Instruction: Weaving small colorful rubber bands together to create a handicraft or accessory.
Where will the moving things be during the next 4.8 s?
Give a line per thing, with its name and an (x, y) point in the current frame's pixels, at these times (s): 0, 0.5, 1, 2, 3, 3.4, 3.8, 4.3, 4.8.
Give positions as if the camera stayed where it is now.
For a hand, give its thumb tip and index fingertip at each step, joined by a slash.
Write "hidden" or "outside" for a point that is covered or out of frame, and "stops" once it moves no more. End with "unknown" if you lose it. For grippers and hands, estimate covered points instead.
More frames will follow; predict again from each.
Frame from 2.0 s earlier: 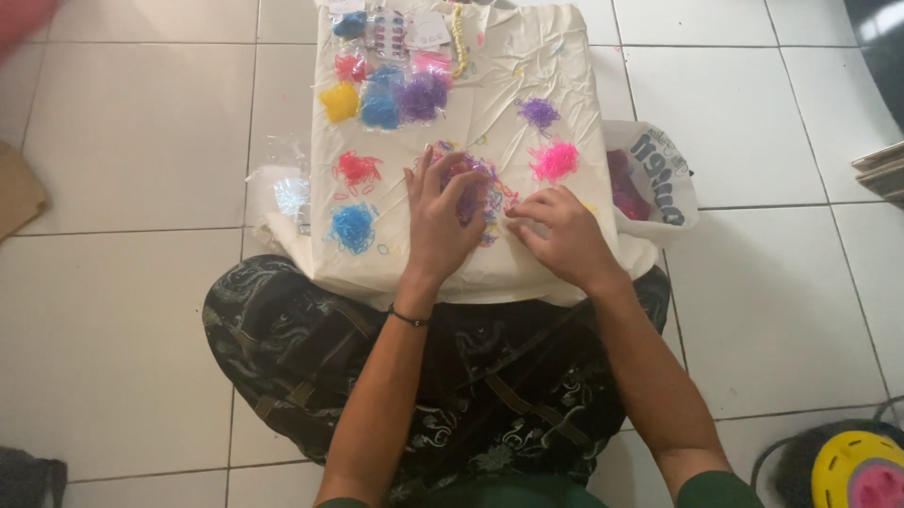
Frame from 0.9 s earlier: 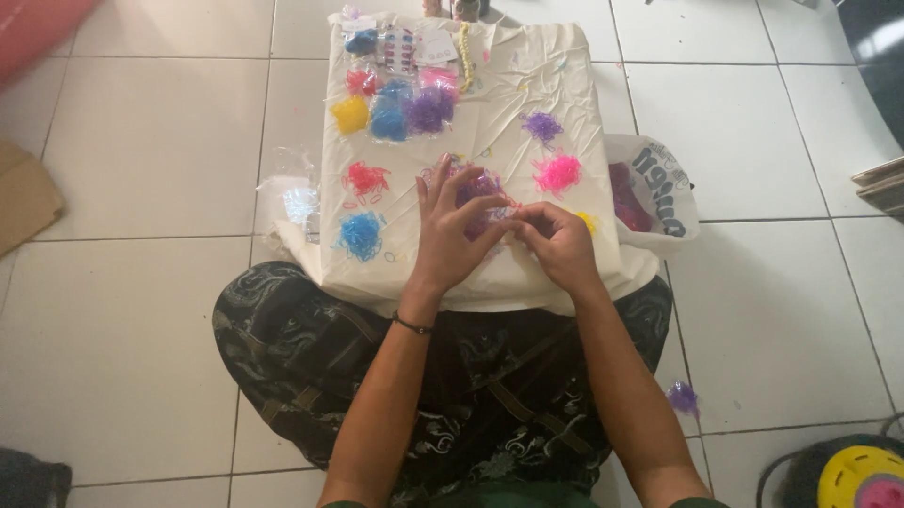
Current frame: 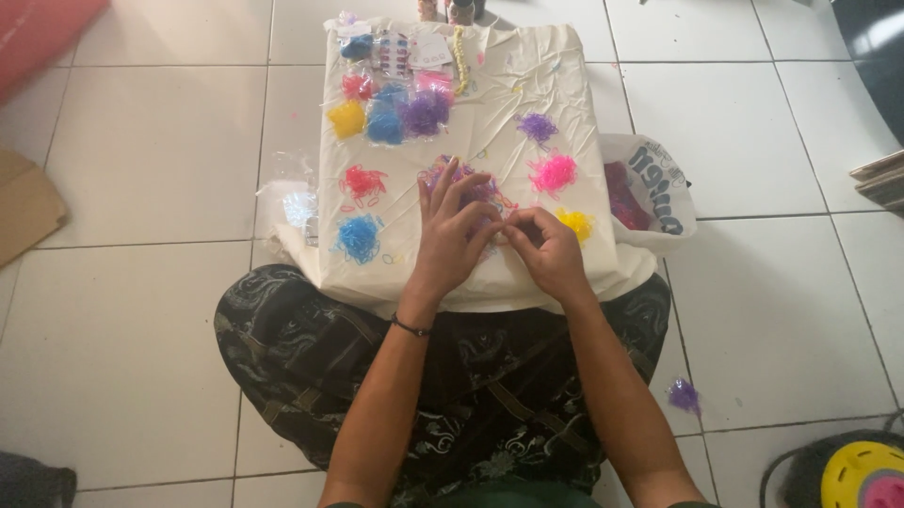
left hand: (507, 223)/(499, 221) (508, 223)/(495, 222) (507, 227)/(500, 222) (482, 206)/(483, 200) (461, 208)/(468, 177) (462, 202)/(487, 194) (459, 206)/(475, 190) stops
right hand: (507, 228)/(507, 224) (513, 228)/(507, 228) (508, 236)/(505, 223) (593, 226)/(592, 219) (496, 220)/(502, 212) (500, 220)/(486, 206) (489, 226)/(492, 215) (494, 223)/(482, 213) (490, 225)/(485, 211)

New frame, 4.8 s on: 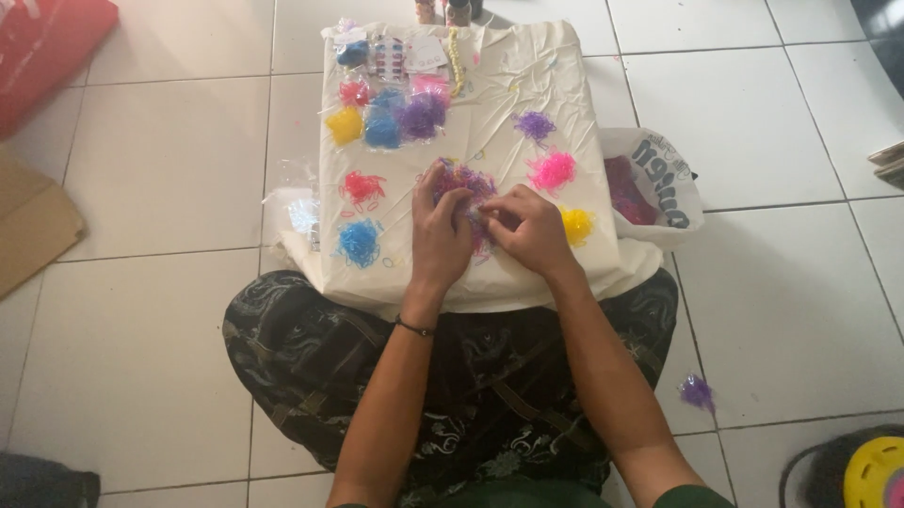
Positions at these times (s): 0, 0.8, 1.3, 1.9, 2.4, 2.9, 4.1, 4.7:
left hand: (463, 208)/(472, 195) (485, 206)/(483, 203) (487, 207)/(484, 201) (481, 203)/(480, 202) (482, 213)/(474, 210) (491, 214)/(488, 203) (476, 206)/(474, 206) (486, 210)/(485, 206)
right hand: (488, 224)/(482, 211) (490, 208)/(490, 204) (493, 207)/(491, 203) (491, 209)/(489, 205) (497, 204)/(494, 201) (497, 211)/(491, 205) (495, 215)/(492, 212) (490, 219)/(485, 213)

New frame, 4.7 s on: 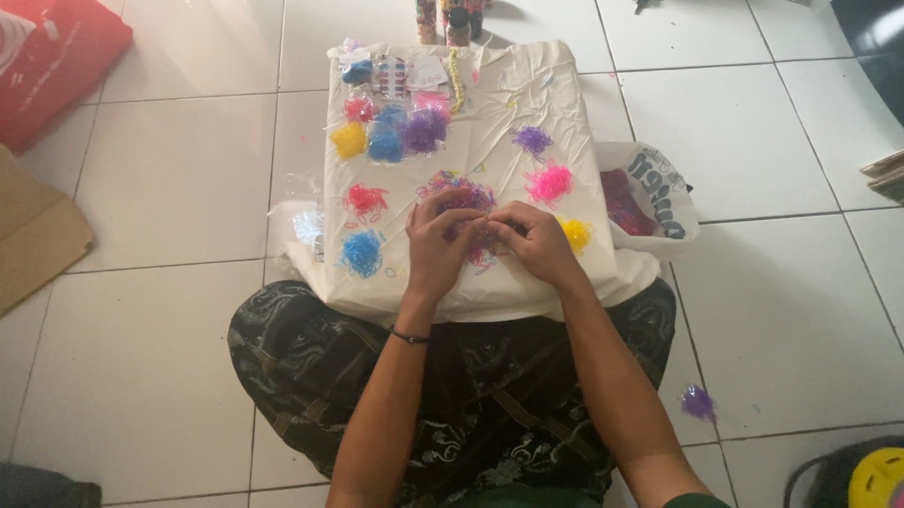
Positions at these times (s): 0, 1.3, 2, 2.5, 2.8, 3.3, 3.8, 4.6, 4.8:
small yellow rubber band: (486, 217) (492, 224) (579, 225) hidden hidden hidden hidden hidden hidden
left hand: (485, 220)/(484, 216) (489, 226)/(488, 224) (474, 218)/(473, 202) (474, 221)/(476, 206) (473, 220)/(475, 205) (476, 222)/(479, 213) (494, 245)/(491, 237) (482, 221)/(480, 218) (479, 221)/(478, 217)
right hand: (489, 229)/(484, 223) (496, 232)/(497, 225) (589, 226)/(586, 224) (553, 239)/(550, 229) (505, 251)/(504, 242) (499, 247)/(500, 242) stops

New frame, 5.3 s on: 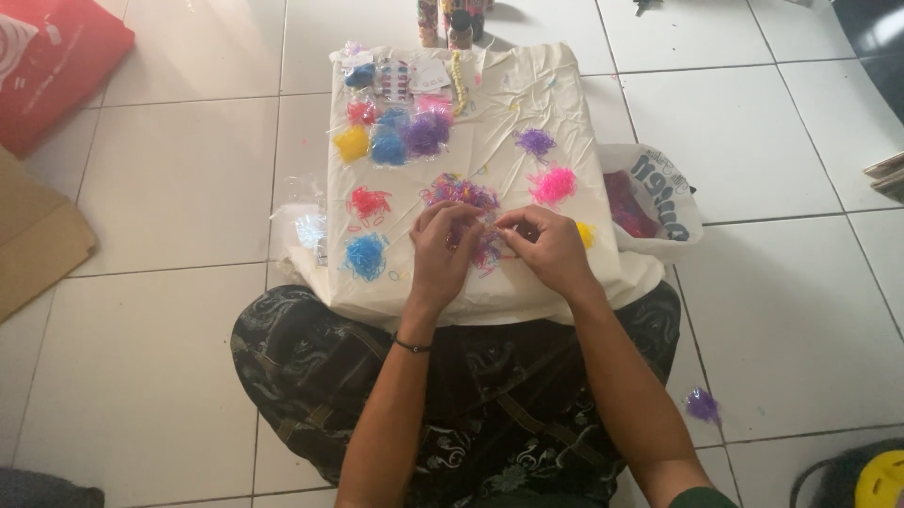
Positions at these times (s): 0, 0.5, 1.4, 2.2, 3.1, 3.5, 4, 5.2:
small yellow rubber band: (493, 229) (492, 226) (488, 221) (479, 222) (477, 222) (477, 223) (566, 219) hidden
left hand: (482, 226)/(481, 213) (485, 227)/(483, 212) (476, 224)/(476, 221) (475, 225)/(475, 220) (474, 226)/(474, 220) (480, 232)/(479, 225) (470, 228)/(470, 222) (439, 221)/(449, 212)
right hand: (503, 234)/(500, 225) (504, 229)/(511, 214) (503, 231)/(496, 221) (483, 231)/(481, 223) (484, 230)/(480, 223) (490, 225)/(480, 225) (571, 219)/(568, 219) (497, 224)/(500, 211)

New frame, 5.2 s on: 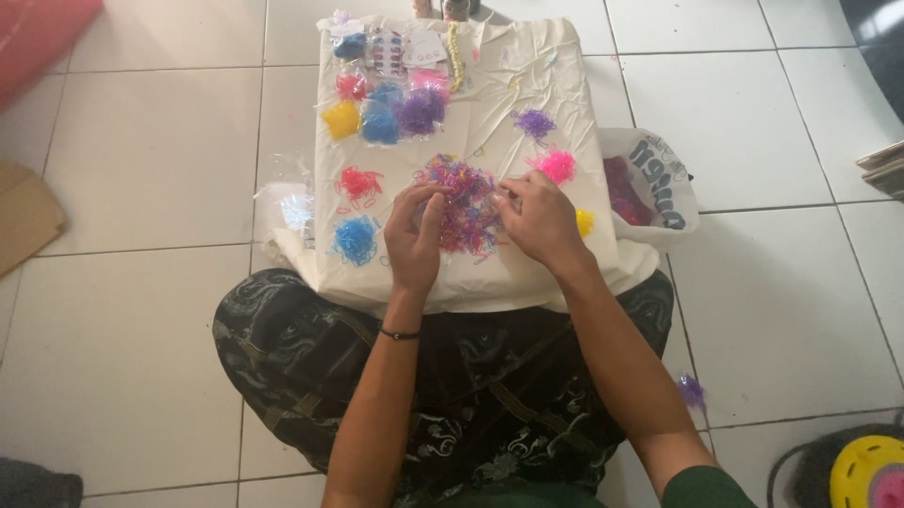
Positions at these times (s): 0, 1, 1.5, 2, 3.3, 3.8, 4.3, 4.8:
pile of mixed-color rubber bands: (463, 206) (455, 211) (462, 214) (504, 208) stops
left hand: (438, 199)/(449, 190) (425, 197)/(426, 182) (427, 190)/(426, 175) (448, 163)/(447, 155) (560, 178)/(559, 164) (589, 206)/(592, 195) (439, 143)/(437, 136) (446, 161)/(443, 157)
right hand: (498, 204)/(500, 191) (460, 219)/(452, 173) (473, 200)/(463, 180) (507, 179)/(497, 164) (478, 206)/(471, 189) (478, 192)/(472, 182) (515, 174)/(506, 170) (507, 173)/(499, 169)

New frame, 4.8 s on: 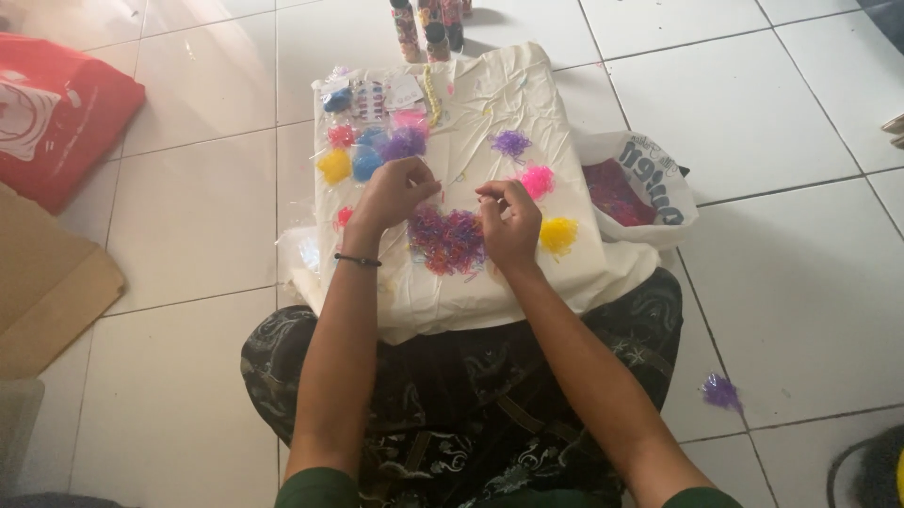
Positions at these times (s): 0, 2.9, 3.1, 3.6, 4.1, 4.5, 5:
pile of mixed-color rubber bands: (446, 238) (446, 238) (446, 238) (446, 238) (469, 238) (459, 242) (442, 249)
left hand: (433, 193)/(430, 188) (524, 191)/(516, 184) (560, 211)/(561, 208) (478, 157)/(483, 154) (498, 265)/(473, 202) (468, 235)/(467, 219) (441, 233)/(453, 207)
right hand: (485, 197)/(476, 194) (493, 217)/(495, 212) (482, 212)/(484, 207) (478, 202)/(473, 198) (489, 198)/(478, 197) (491, 196)/(483, 196) (484, 219)/(483, 207)

